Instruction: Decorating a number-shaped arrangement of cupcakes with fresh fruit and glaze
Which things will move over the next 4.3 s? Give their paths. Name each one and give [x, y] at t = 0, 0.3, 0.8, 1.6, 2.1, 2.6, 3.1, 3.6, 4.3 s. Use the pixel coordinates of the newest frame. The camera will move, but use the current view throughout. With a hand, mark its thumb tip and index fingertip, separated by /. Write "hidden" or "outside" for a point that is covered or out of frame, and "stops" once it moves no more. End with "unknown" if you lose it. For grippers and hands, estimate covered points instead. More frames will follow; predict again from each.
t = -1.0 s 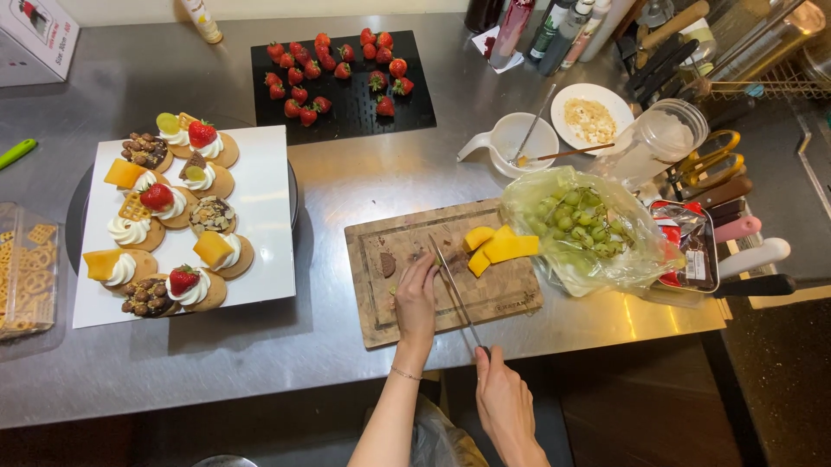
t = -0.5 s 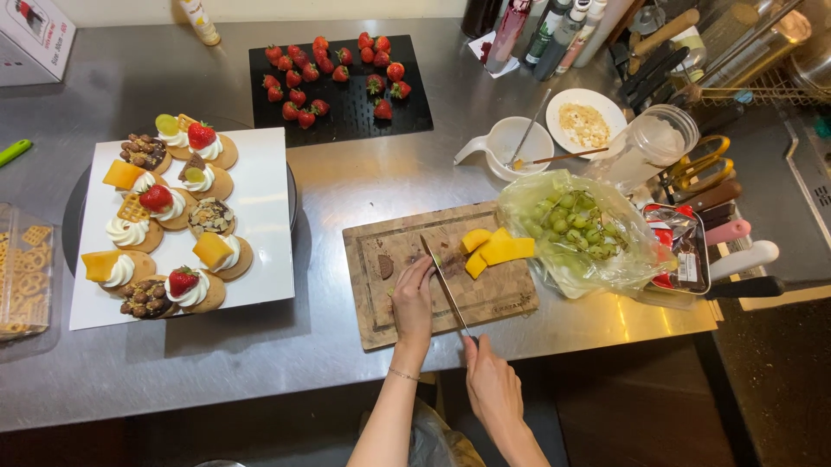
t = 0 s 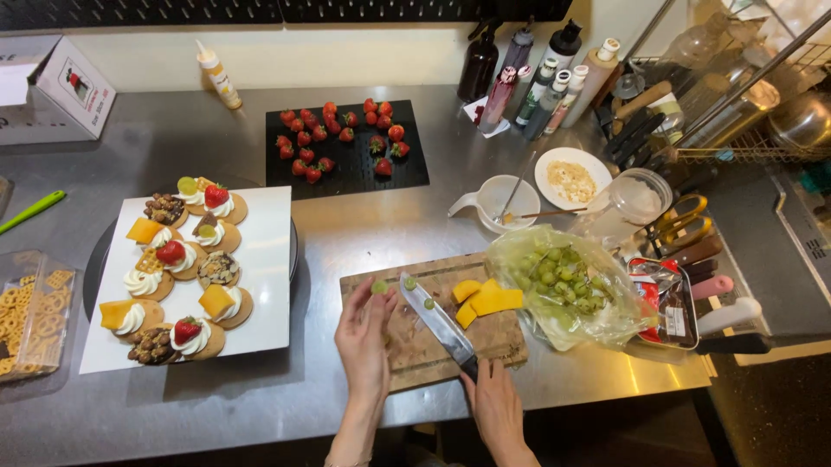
wooden-handled glaze brush: [545, 213] [545, 213] [522, 199] [143, 279] [84, 308] [185, 303] [258, 299] [539, 351] [546, 309]
green grape slice: [379, 287] [379, 320] [388, 305] [163, 314] [90, 305] [109, 291] [124, 281] [116, 281] [116, 281]
left hand: [379, 298]/[370, 279] [369, 322]/[364, 311] [380, 315]/[377, 300] [154, 323]/[162, 303] [78, 319]/[92, 296] [110, 266]/[110, 267] [122, 276]/[122, 273] [182, 298]/[198, 278] [403, 287]/[406, 279]
right hand: [461, 376]/[480, 376] [592, 233]/[622, 232] [528, 188]/[526, 194] [204, 255]/[214, 278] [137, 288]/[152, 305] [262, 289]/[255, 296] [329, 290]/[315, 298] [599, 371]/[568, 358] [578, 314]/[551, 312]

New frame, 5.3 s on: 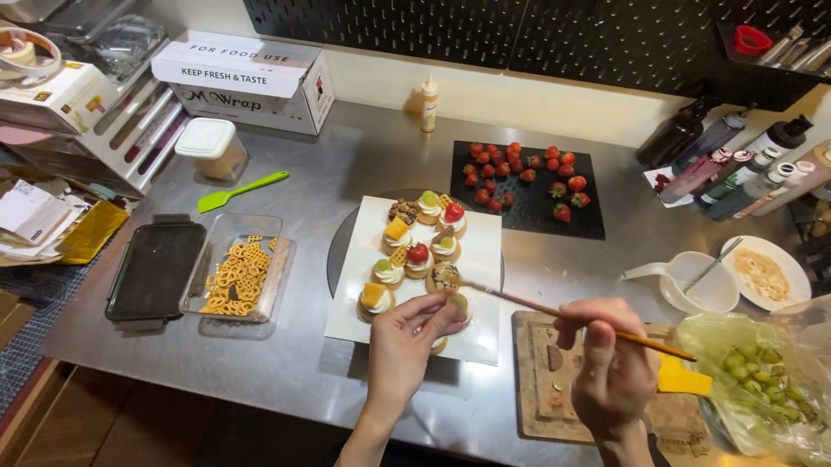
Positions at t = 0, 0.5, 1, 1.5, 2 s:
wooden-handled glaze brush: [569, 317] [495, 348] [502, 368] [561, 363] [587, 364]
green grape slice: [457, 302] [410, 299] [378, 268] hidden hidden
left hand: [454, 309]/[455, 293] [396, 308]/[402, 291] [368, 278]/[373, 261] [393, 268]/[388, 263] [381, 253]/[381, 243]
right hand: [600, 328]/[569, 315] [515, 355]/[490, 348] [514, 370]/[489, 369] [598, 384]/[570, 371] [623, 383]/[598, 369]

